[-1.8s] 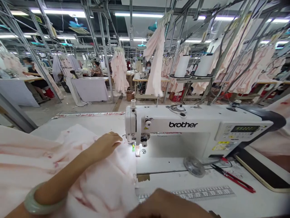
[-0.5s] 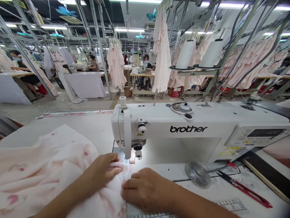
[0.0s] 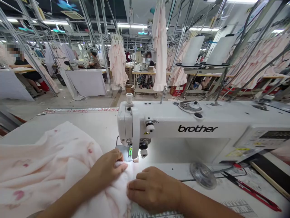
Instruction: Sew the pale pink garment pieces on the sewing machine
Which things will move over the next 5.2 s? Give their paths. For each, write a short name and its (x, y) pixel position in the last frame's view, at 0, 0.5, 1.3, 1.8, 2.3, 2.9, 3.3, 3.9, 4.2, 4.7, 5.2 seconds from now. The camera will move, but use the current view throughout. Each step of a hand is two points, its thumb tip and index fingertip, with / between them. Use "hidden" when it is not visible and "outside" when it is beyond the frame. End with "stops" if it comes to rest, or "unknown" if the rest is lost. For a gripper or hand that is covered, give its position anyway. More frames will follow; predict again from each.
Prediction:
pale pink floral garment: (59, 167) (62, 165) (59, 165) (62, 164) (59, 175) (69, 173) (60, 172) (63, 173) (66, 169) (64, 168) (67, 170)
left hand: (123, 163)/(121, 166) (123, 163)/(123, 164) (122, 150)/(124, 156) (122, 150)/(124, 153) (116, 184)/(114, 194) (123, 192)/(133, 185) (125, 175)/(134, 174) (109, 190)/(123, 181) (118, 169)/(119, 168) (116, 172)/(124, 170) (116, 174)/(123, 168)
right hand: (133, 194)/(132, 195) (132, 182)/(134, 182) (134, 167)/(135, 168) (135, 168)/(135, 166) outside outside (129, 203)/(137, 205) (131, 217)/(134, 212) outside (133, 181)/(127, 175) (138, 196)/(133, 195)

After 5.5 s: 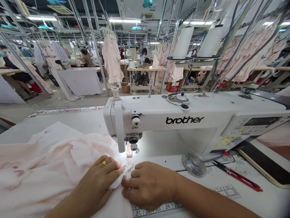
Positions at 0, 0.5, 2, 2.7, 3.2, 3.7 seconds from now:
pale pink floral garment: (57, 168) (54, 165) (61, 164) (54, 166) (55, 162) (56, 162)
left hand: (113, 180)/(125, 177) (114, 167)/(127, 164) (113, 170)/(128, 167) (113, 173)/(125, 174) (114, 159)/(126, 159) (112, 158)/(127, 155)
right hand: (131, 197)/(131, 194) (128, 182)/(129, 183) (129, 181)/(132, 185) (129, 170)/(124, 167) (129, 166)/(125, 156) (128, 165)/(126, 154)

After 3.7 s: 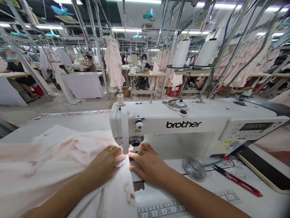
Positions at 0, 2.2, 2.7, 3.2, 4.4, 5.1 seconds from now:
pale pink floral garment: (61, 163) hidden hidden (29, 215) (63, 168) (66, 164)

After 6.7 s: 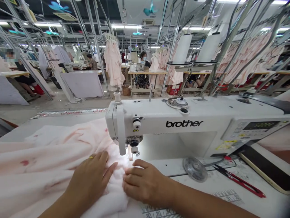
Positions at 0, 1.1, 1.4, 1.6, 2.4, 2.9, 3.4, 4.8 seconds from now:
pale pink floral garment: (59, 163) (61, 161) (63, 158) (65, 165) (64, 169) (67, 166) (62, 166) (61, 160)
left hand: (112, 161)/(108, 163) (110, 157)/(125, 152) (114, 150)/(121, 153) (119, 170)/(123, 161) (120, 160)/(113, 173) (116, 173)/(124, 170) (112, 177)/(128, 175) (115, 163)/(126, 161)
right hand: (125, 187)/(130, 188) (126, 171)/(130, 178) (126, 166)/(127, 171) (130, 164)/(126, 163) (131, 172)/(133, 172) (133, 174)/(133, 175) (135, 173)/(136, 175) (132, 167)/(130, 162)

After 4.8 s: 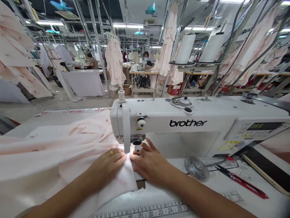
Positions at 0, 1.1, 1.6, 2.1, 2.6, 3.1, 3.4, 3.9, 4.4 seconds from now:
pale pink floral garment: (63, 159) (65, 164) (67, 163) (62, 156) (69, 153) (69, 155) (70, 153) (70, 152) (63, 149)
left hand: (116, 162)/(128, 160) (122, 178)/(118, 189) (115, 178)/(126, 177) (116, 167)/(129, 166) (121, 173)/(127, 177) (124, 176)/(127, 180) (122, 181)/(130, 176) (113, 170)/(128, 165) (114, 162)/(127, 151)
right hand: (133, 167)/(132, 161) (132, 208)/(133, 199) (133, 207)/(137, 201) (130, 194)/(133, 190) (131, 185)/(135, 181) (133, 188)/(136, 184) (132, 187)/(129, 181) (128, 187)/(128, 167) (129, 174)/(130, 158)

